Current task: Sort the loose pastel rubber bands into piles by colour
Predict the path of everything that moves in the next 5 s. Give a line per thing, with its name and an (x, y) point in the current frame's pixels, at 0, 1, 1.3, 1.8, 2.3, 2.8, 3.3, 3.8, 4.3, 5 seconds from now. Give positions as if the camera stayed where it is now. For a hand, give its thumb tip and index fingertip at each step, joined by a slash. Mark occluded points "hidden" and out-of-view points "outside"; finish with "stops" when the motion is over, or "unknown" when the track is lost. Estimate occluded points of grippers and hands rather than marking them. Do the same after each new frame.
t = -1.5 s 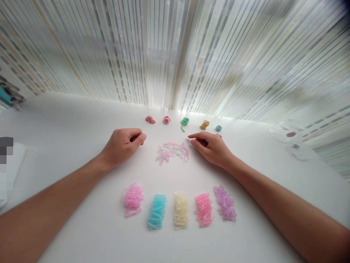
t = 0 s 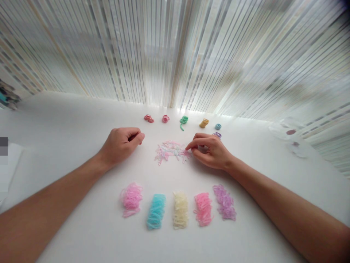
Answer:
right hand: (195, 150)/(186, 152) (188, 153)/(186, 152) (188, 153)/(182, 149) (188, 151)/(188, 151) (188, 151)/(183, 152) (187, 148)/(188, 149) (190, 142)/(191, 144) stops

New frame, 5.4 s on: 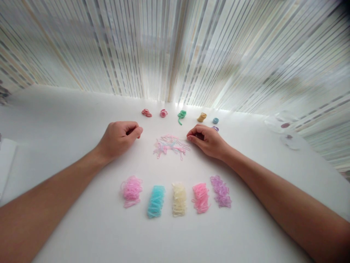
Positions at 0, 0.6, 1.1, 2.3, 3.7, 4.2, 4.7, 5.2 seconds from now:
pale yellow rubber band: (184, 140) (192, 167) (179, 209) hidden hidden hidden hidden hidden
right hand: (187, 137)/(188, 139) (199, 166)/(200, 171) (191, 207)/(186, 214) (206, 185)/(205, 189) (221, 143)/(218, 149) stops

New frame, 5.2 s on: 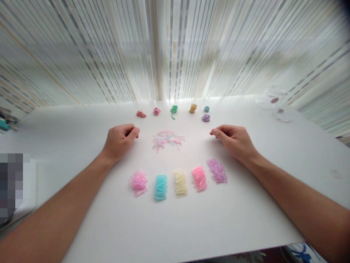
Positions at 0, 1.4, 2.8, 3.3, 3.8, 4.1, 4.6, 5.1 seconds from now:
lilac rubber band: hidden hidden hidden hidden hidden hidden (179, 141) (193, 141)
right hand: (211, 131)/(211, 137) (211, 132)/(210, 137) (211, 132)/(210, 138) (211, 131)/(210, 138) (202, 138)/(202, 141) (190, 141)/(189, 141) (184, 140)/(184, 142) (198, 139)/(198, 142)

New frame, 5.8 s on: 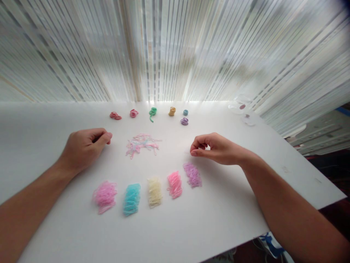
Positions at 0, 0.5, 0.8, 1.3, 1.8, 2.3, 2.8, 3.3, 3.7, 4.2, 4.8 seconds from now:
lilac rubber band: (187, 156) (189, 167) (190, 167) (190, 167) hidden hidden hidden hidden hidden hidden hidden
right hand: (191, 154)/(194, 156) (194, 166)/(196, 169) (195, 166)/(196, 169) (195, 166)/(196, 169) (194, 160)/(196, 161) (192, 138)/(195, 141) stops

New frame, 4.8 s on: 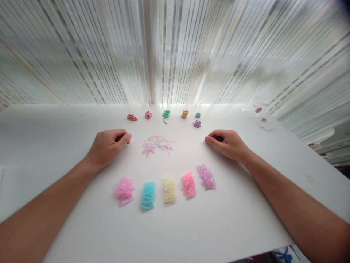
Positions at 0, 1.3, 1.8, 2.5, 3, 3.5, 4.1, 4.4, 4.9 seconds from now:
right hand: (206, 138)/(207, 142) (206, 138)/(207, 142) (206, 138)/(207, 142) (206, 138)/(207, 142) (206, 137)/(207, 142) (205, 138)/(206, 142) (184, 143)/(183, 143) (176, 142)/(175, 141) (176, 142)/(175, 143)

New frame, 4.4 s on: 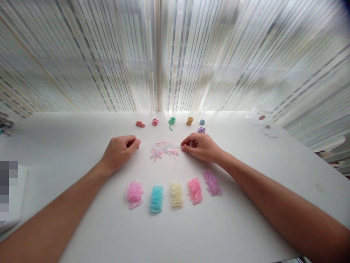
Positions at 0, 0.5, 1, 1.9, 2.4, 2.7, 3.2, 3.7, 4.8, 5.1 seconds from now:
pink rubber band: (178, 148) (177, 148) (178, 148) (179, 147) (179, 148) (178, 148) (179, 148) (178, 148) (183, 152) (193, 175)
right hand: (182, 148)/(181, 147) (182, 148)/(181, 149) (183, 147)/(183, 149) (184, 147)/(183, 149) (184, 146)/(183, 149) (184, 147)/(183, 149) (183, 147)/(183, 149) (184, 147)/(183, 149) (187, 150)/(189, 152) (196, 170)/(199, 173)

